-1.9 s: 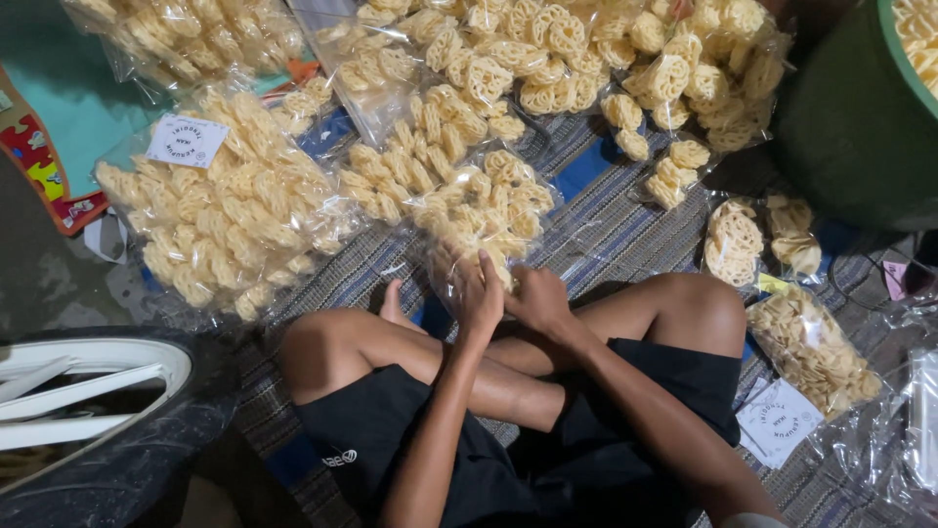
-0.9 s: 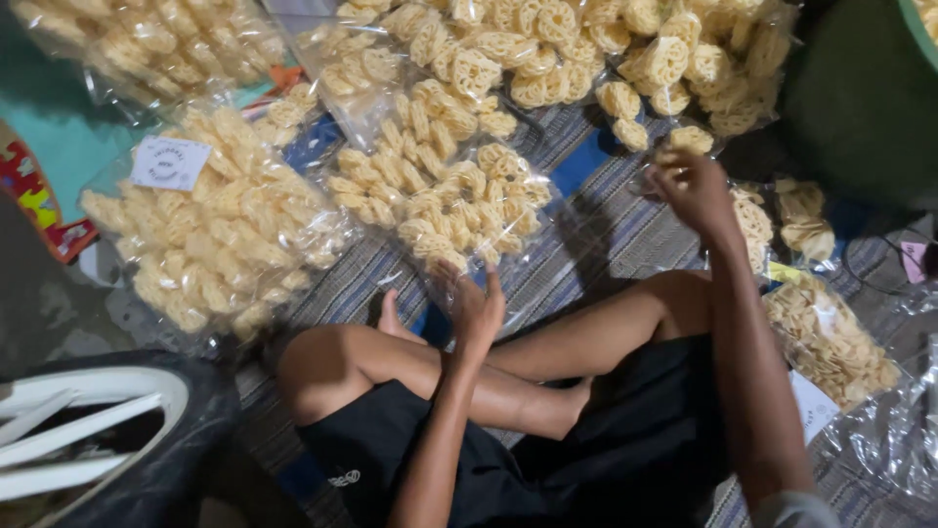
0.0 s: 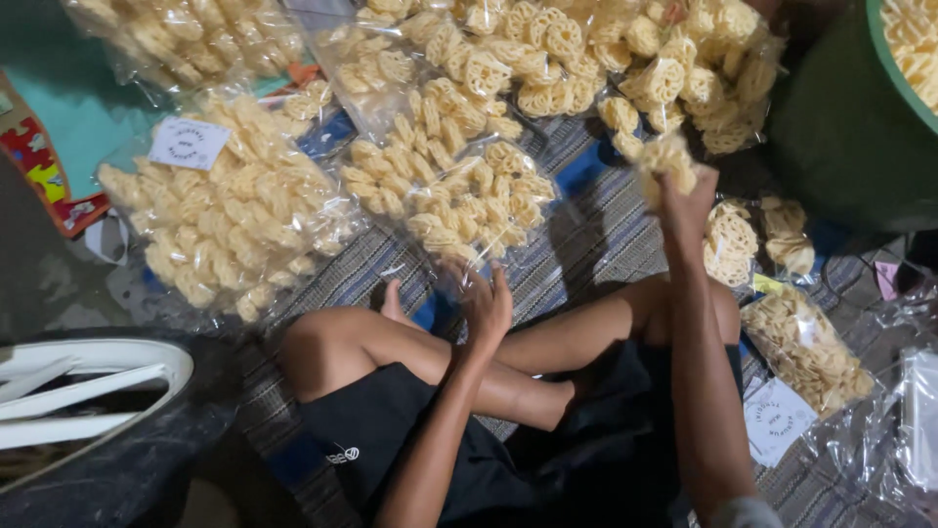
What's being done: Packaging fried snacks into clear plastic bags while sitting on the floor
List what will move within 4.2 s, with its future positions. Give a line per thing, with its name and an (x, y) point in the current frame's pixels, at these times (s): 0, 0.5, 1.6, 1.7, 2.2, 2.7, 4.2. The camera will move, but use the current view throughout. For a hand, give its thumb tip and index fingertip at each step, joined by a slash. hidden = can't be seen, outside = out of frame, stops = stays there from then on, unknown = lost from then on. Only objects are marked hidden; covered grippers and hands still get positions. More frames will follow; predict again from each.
small packet of yellow crackers: (664, 166) (526, 286) (446, 266) (440, 265) (426, 242) (428, 244) (420, 247)
left hand: (494, 256)/(458, 255) (468, 257)/(438, 243) (472, 310)/(464, 322) (473, 314)/(465, 325) (486, 267)/(474, 286) (443, 246)/(394, 244) (508, 269)/(505, 239)
right hand: (660, 166)/(689, 169) (515, 304)/(511, 269) (476, 297)/(472, 290) (465, 293)/(467, 290) (478, 294)/(486, 277) (473, 276)/(487, 282) (510, 292)/(521, 286)

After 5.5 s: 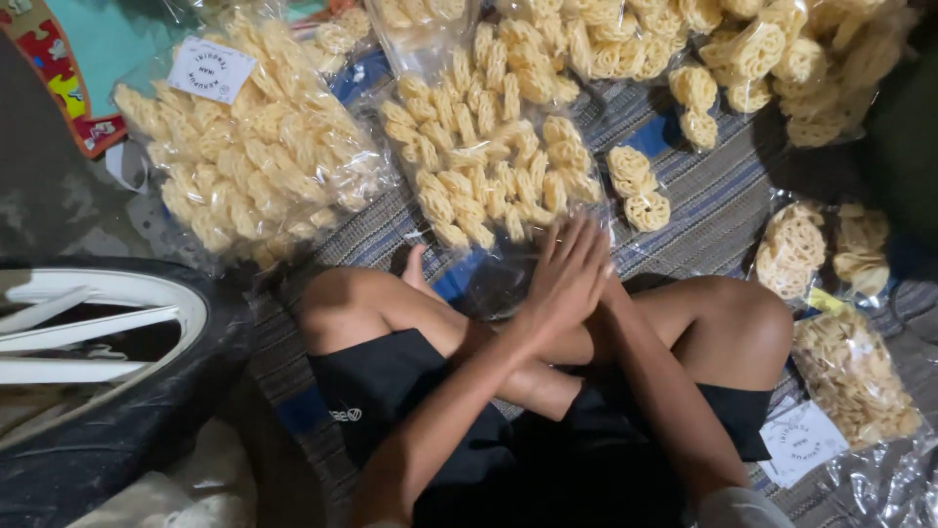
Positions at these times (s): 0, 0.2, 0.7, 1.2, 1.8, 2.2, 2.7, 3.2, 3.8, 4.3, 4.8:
white printed paper label: (800, 443) (800, 443) (800, 443) (800, 443) (800, 443) (800, 443) (800, 443) (814, 436) (824, 449) (844, 464) (894, 452)
left hand: (611, 264)/(606, 232) (563, 315)/(551, 302) (562, 316)/(545, 313) (580, 308)/(555, 304) (585, 316)/(569, 318) (448, 209)/(403, 191) (471, 209)/(412, 187) (478, 220)/(432, 188) (480, 225)/(436, 192) stops
right hand: (546, 265)/(570, 254) (537, 267)/(564, 254) (502, 234)/(527, 224) (523, 261)/(573, 207) (529, 267)/(565, 236) (654, 207)/(661, 209) (854, 292)/(850, 316) (782, 421)/(801, 473) (852, 455)/(863, 460) (921, 473)/(878, 485) outside

